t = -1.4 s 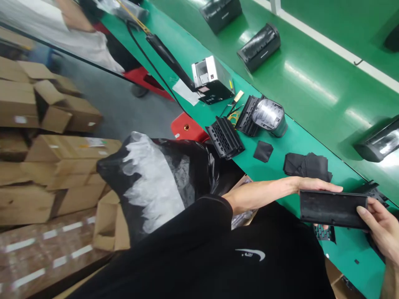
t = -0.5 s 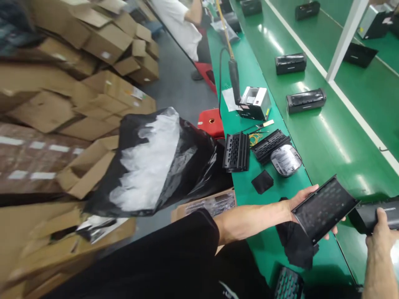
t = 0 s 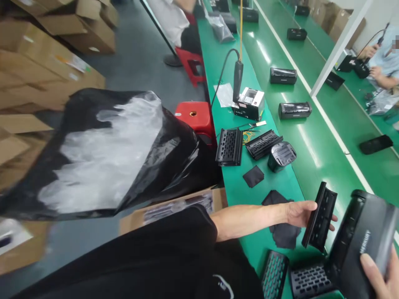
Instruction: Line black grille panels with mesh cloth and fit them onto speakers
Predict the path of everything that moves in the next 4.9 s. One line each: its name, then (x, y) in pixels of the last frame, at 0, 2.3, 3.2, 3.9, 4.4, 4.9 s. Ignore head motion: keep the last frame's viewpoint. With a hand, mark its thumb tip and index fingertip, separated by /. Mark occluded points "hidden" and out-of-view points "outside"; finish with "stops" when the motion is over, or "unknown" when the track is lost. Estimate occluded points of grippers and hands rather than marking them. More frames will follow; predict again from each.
black speaker: (365, 245) outside outside (325, 260) (353, 251) (373, 245)
black grille panel: (320, 217) hidden hidden (326, 259) (357, 254) (380, 250)
black mesh cloth: hidden hidden hidden hidden (328, 237) (307, 243)
left hand: (318, 209)/(330, 219) outside/(367, 262) outside/(361, 260) (323, 244)/(332, 209) outside unknown
right hand: (359, 254)/(377, 238) outside outside unknown

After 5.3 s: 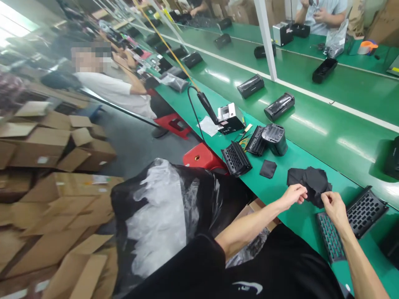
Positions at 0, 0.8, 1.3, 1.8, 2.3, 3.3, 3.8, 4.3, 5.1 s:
black grille panel: (330, 237) (335, 244) (330, 235) (343, 243) (353, 261) (359, 260) (363, 264) (365, 260) (352, 210)
black mesh cloth: (315, 185) (345, 246) (349, 246) (392, 286) outside outside outside outside outside
left hand: (310, 189)/(308, 191) (334, 231)/(337, 228) (324, 218)/(326, 208) (332, 224)/(329, 214) (343, 228)/(330, 223) unknown
right hand: (322, 194)/(321, 198) (337, 250)/(337, 257) (342, 247)/(340, 250) (357, 255)/(357, 248) (374, 268)/(372, 268) (387, 280)/(384, 274) (385, 280)/(384, 274) (388, 278)/(384, 271) outside

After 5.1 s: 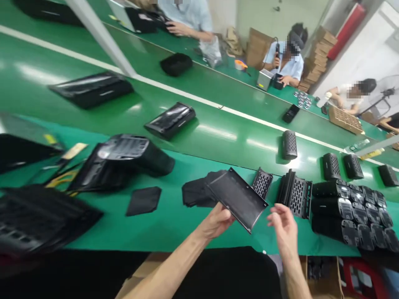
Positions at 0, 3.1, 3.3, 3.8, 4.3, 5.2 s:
black speaker: hidden hidden (272, 196) (252, 203) (229, 179) (274, 193)
black grille panel: (239, 199) (254, 204) (259, 214) (252, 191) (244, 162) hidden
left hand: (229, 213)/(241, 197) (245, 216)/(260, 196) (247, 214)/(262, 195) (233, 218)/(246, 199) (216, 179)/(223, 143) (230, 207)/(238, 174)

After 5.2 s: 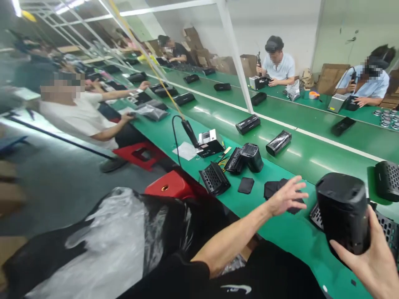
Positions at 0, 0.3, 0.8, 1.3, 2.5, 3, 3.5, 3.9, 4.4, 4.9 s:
black speaker: (343, 212) (324, 222) (336, 237) (324, 234) (345, 157) stops
black grille panel: hidden hidden hidden (325, 233) (351, 155) stops
black grille panel: (385, 232) (385, 232) (385, 232) (385, 232) outside outside (294, 233) (262, 226) (300, 230) (308, 234)
black mesh cloth: hidden hidden hidden hidden (292, 193) (292, 193) (292, 193) (294, 194) (292, 210) (304, 230)
left hand: (303, 203)/(308, 180) (314, 223)/(317, 188) (309, 225)/(313, 194) (305, 206)/(307, 195) (332, 200)/(347, 208) (318, 214)/(320, 218) (282, 216)/(287, 212) (249, 218)/(253, 215) (286, 209)/(288, 208) (296, 217)/(299, 210)
right hand: (333, 237)/(356, 203) (338, 244)/(342, 208) (351, 257)/(366, 238) (343, 248)/(348, 235) outside outside (311, 217)/(314, 223) (299, 202)/(301, 206) (306, 212)/(312, 221) (330, 242)/(338, 244)

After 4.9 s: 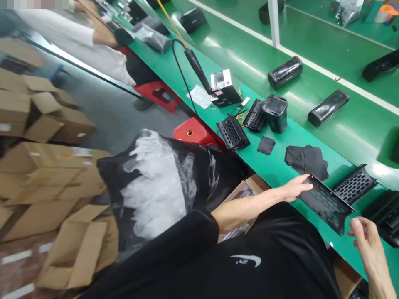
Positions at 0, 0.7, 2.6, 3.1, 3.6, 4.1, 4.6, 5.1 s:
black speaker: (329, 108) (329, 108) hidden outside (380, 196) (358, 198) (356, 182) (362, 194)
black grille panel: (325, 204) (333, 213) (299, 146) (323, 141) (335, 181) (334, 189) hidden hidden
black mesh cloth: (325, 203) (333, 213) (299, 147) (319, 144) hidden hidden hidden hidden
left hand: (317, 188)/(319, 180) (323, 192)/(325, 186) (282, 151)/(304, 147) (294, 136)/(331, 144) (321, 172)/(346, 176) (340, 187)/(357, 183) (350, 174)/(351, 162) (334, 174)/(362, 138)

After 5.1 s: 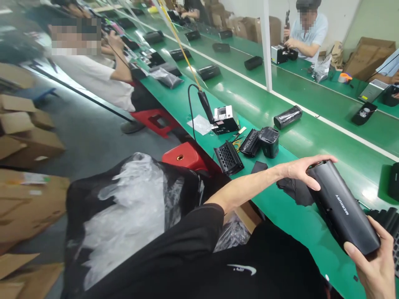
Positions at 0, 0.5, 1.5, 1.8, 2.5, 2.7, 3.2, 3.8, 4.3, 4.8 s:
black speaker: (343, 208) (354, 197) (338, 206) (330, 194) (366, 162) (368, 167) stops
black grille panel: hidden hidden hidden (332, 199) (370, 158) (372, 160) (372, 160) hidden hidden hidden
black grille panel: (336, 212) (336, 212) (336, 212) (336, 212) (336, 212) (336, 212) (342, 220) (272, 190) (292, 210) (304, 212)
black mesh cloth: hidden hidden hidden hidden (306, 180) (306, 180) (306, 180) (305, 185) (312, 195) (303, 204)
left hand: (319, 190)/(338, 161) (319, 187)/(329, 179) (318, 187)/(322, 168) (318, 172)/(318, 166) (304, 181)/(300, 184) (320, 195)/(312, 198) (312, 199)/(306, 202) (263, 185)/(268, 184) (284, 193)/(287, 200) (295, 191)/(298, 194)
right hand: (346, 241)/(371, 219) (331, 213)/(365, 193) (355, 228)/(365, 212) (345, 210)/(361, 197) (371, 164)/(365, 168) (344, 207)/(351, 218) (344, 245)/(346, 245) (305, 198)/(308, 206) (322, 190)/(317, 194) (319, 216)/(327, 230)

